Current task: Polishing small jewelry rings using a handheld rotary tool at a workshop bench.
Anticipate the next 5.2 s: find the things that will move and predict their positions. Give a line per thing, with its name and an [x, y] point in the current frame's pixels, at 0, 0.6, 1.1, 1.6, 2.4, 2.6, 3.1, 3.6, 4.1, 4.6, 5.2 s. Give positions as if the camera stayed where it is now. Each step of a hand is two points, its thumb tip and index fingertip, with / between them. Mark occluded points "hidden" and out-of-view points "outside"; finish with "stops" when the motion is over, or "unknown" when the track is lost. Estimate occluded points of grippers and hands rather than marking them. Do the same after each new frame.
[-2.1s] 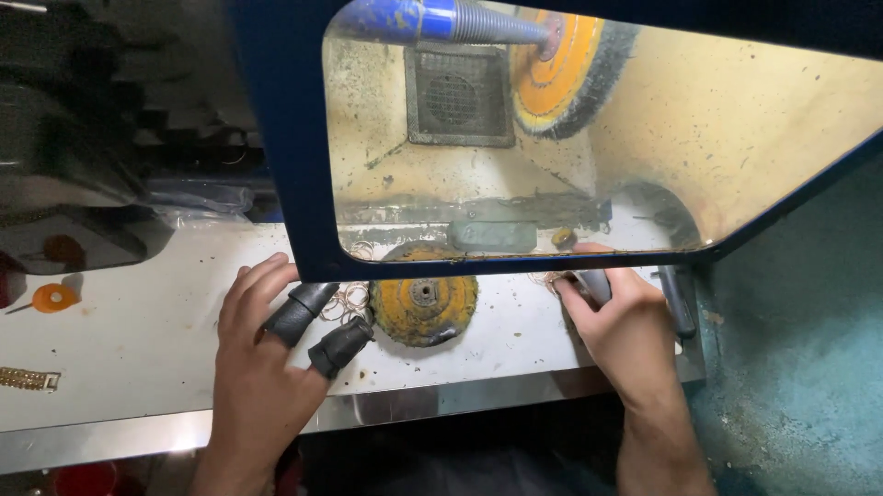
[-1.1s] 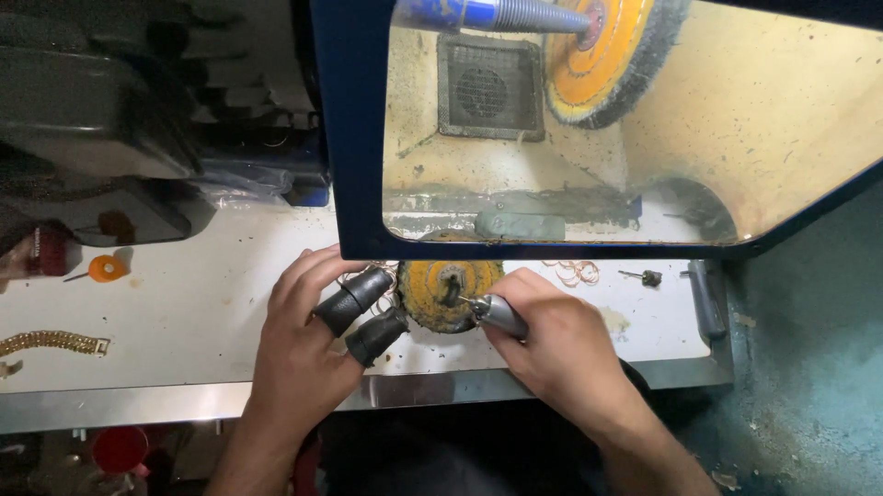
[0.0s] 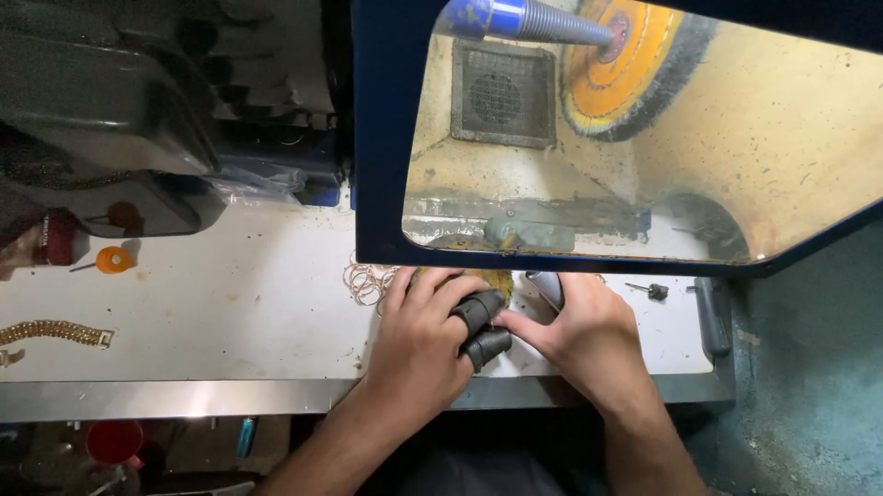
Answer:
gray handheld rotary tool: [546, 287] [561, 329] [546, 325] [544, 323] [548, 325] [545, 323] [547, 323] [545, 326] [547, 326] [546, 324] [625, 298]
left hand: [493, 326]/[485, 304] [469, 329]/[485, 308] [447, 339]/[498, 302] [461, 331]/[495, 302] [476, 330]/[502, 307] [471, 331]/[497, 309] [478, 329]/[500, 308] [489, 330]/[501, 308] [502, 332]/[500, 308] [496, 334]/[492, 310] [397, 307]/[358, 269]
right hand: [503, 317]/[555, 284] [543, 336]/[557, 305] [526, 337]/[537, 307] [524, 333]/[538, 306] [526, 334]/[540, 307] [525, 330]/[539, 305] [526, 333]/[540, 306] [524, 335]/[538, 309] [527, 334]/[540, 309] [528, 335]/[540, 307] [592, 296]/[621, 279]

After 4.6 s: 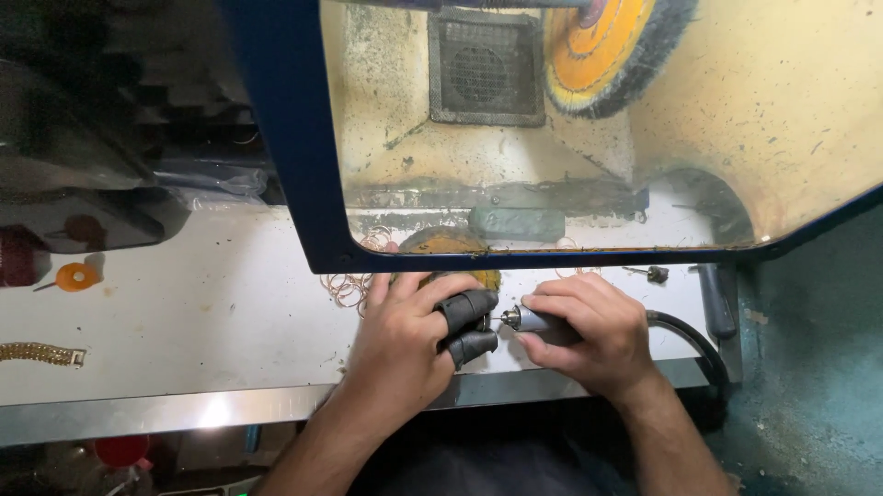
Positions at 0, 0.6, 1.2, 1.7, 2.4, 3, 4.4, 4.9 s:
gray handheld rotary tool: [535, 321] [621, 287] [541, 308] [500, 291] [546, 298] [512, 334] [496, 289] [504, 284]
left hand: [483, 334]/[479, 309] [378, 311]/[333, 273] [356, 312]/[333, 279] [354, 313]/[344, 282] [423, 362]/[429, 308] [423, 361]/[448, 288] [423, 351]/[418, 291] [436, 361]/[417, 320]
right hand: [517, 332]/[529, 303] [586, 286]/[616, 267] [527, 314]/[526, 275] [468, 321]/[493, 271] [507, 310]/[534, 276] [482, 347]/[493, 306] [472, 301]/[504, 276] [473, 315]/[496, 277]

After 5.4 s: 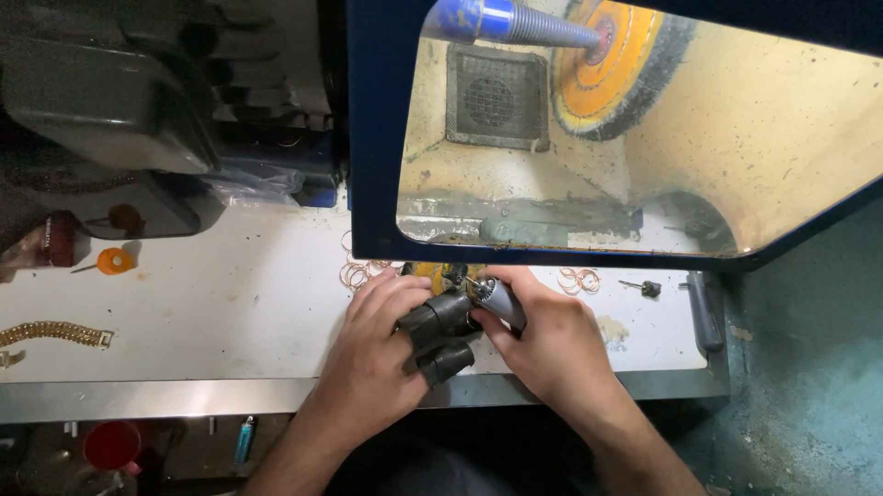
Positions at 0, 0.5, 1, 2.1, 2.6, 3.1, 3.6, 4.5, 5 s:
gray handheld rotary tool: [502, 303] [517, 291] [525, 292] [522, 282] [542, 306] [517, 294] [541, 306] [513, 311] [514, 300]
thin gold ring: [469, 288] [488, 280] [488, 280] hidden hidden hidden hidden hidden hidden
left hand: [444, 351]/[439, 311] [456, 351]/[448, 318] [458, 341]/[468, 308] [441, 345]/[450, 317] [446, 336]/[453, 303] [452, 341]/[453, 312] [435, 346]/[452, 322] [437, 343]/[450, 332] [436, 346]/[446, 336]
right hand: [480, 317]/[484, 275] [486, 317]/[515, 292] [490, 324]/[531, 290] [500, 284]/[510, 250] [497, 320]/[508, 294] [486, 319]/[517, 287] [503, 320]/[519, 289] [487, 327]/[497, 284] [482, 322]/[514, 308]

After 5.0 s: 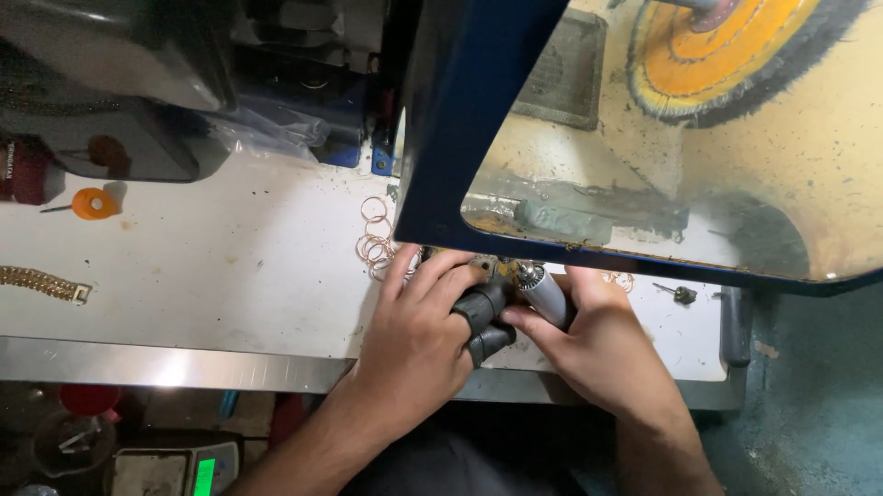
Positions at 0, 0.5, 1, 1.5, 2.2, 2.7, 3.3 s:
gray handheld rotary tool: [544, 295] [558, 294] [599, 302] [600, 291] [559, 325] stops
left hand: [455, 337]/[468, 327] [456, 331]/[467, 325] [481, 334]/[483, 315] [478, 331]/[483, 307] [458, 326]/[490, 310] [452, 327]/[493, 298] [468, 326]/[502, 298]
right hand: [507, 315]/[541, 303] [504, 322]/[547, 296] [577, 301]/[608, 280] [570, 296]/[616, 280] [538, 334]/[552, 303] stops

